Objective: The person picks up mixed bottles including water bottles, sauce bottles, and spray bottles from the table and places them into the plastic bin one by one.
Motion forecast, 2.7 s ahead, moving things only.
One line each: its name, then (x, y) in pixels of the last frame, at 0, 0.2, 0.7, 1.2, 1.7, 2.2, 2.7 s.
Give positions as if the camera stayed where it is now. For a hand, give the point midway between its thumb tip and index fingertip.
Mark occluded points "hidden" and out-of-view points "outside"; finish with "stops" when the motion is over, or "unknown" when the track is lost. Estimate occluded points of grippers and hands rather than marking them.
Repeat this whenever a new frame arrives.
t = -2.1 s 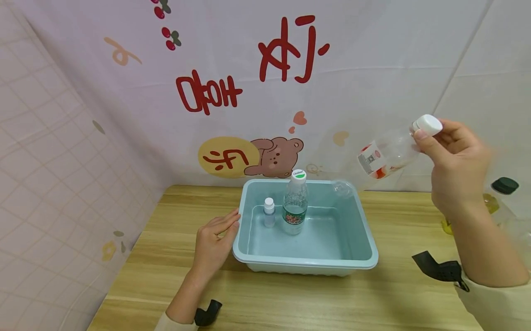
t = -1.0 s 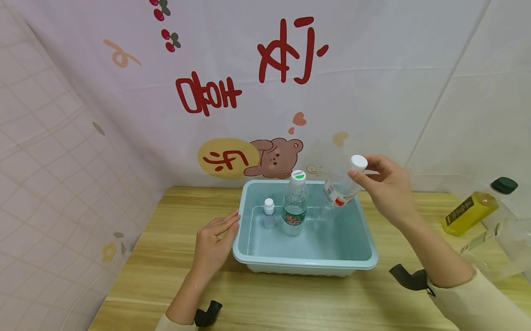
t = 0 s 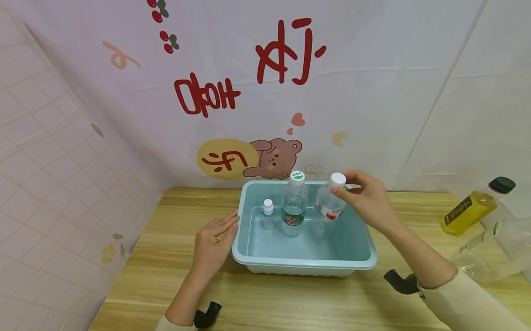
right hand: (336, 184) (335, 185) (336, 183) (338, 182) (348, 179) (377, 184) (415, 186)

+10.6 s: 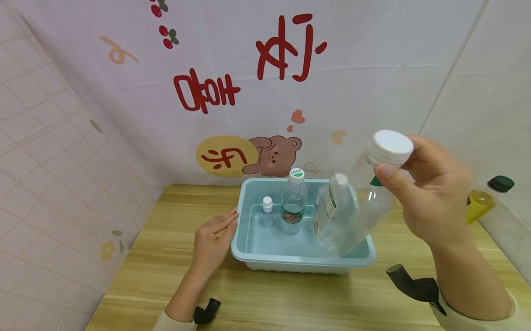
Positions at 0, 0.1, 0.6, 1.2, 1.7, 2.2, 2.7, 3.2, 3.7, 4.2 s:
large clear bottle with wide white cap: (355, 202) (346, 201) (310, 202) (278, 207) (268, 213) (265, 218) (263, 221) stops
right hand: (383, 156) (372, 158) (320, 162) (280, 175) (266, 184) (262, 190) (259, 197) (259, 198) stops

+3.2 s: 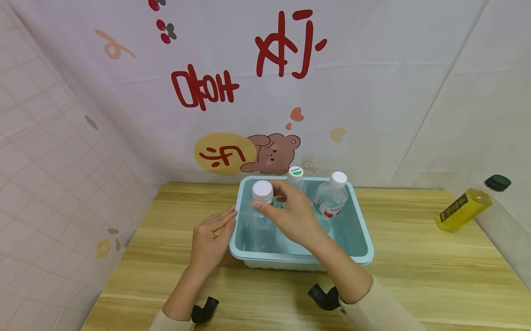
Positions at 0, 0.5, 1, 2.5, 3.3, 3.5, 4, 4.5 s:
right hand: (258, 197) (259, 198) (261, 199) (306, 186) (354, 186) (367, 185) (397, 189) (439, 188)

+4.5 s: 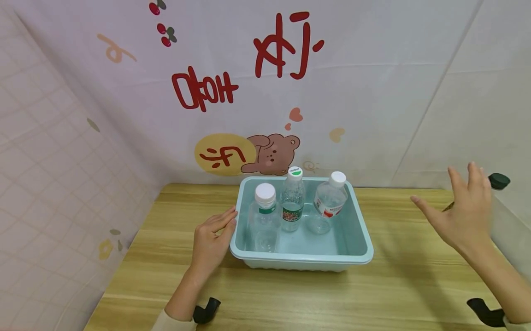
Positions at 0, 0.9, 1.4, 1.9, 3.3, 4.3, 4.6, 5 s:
yellow oil bottle with dark green cap: (466, 207) (466, 207) (465, 204) hidden (463, 210) (453, 204) (446, 204) (438, 206)
right hand: (437, 185) (498, 172) (497, 179) unknown

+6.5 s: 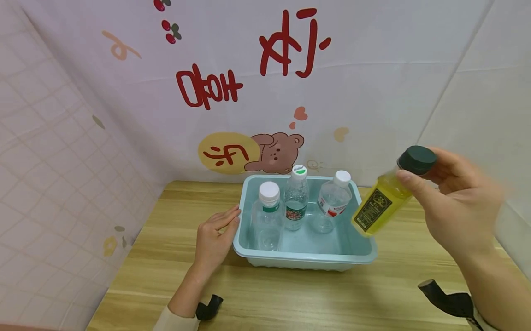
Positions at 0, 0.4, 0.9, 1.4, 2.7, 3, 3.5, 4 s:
yellow oil bottle with dark green cap: (386, 199) (359, 206) (343, 213) (334, 218) (318, 231) (317, 231) (316, 232) hidden
right hand: (409, 165) (374, 175) (357, 187) (344, 195) (320, 214) stops

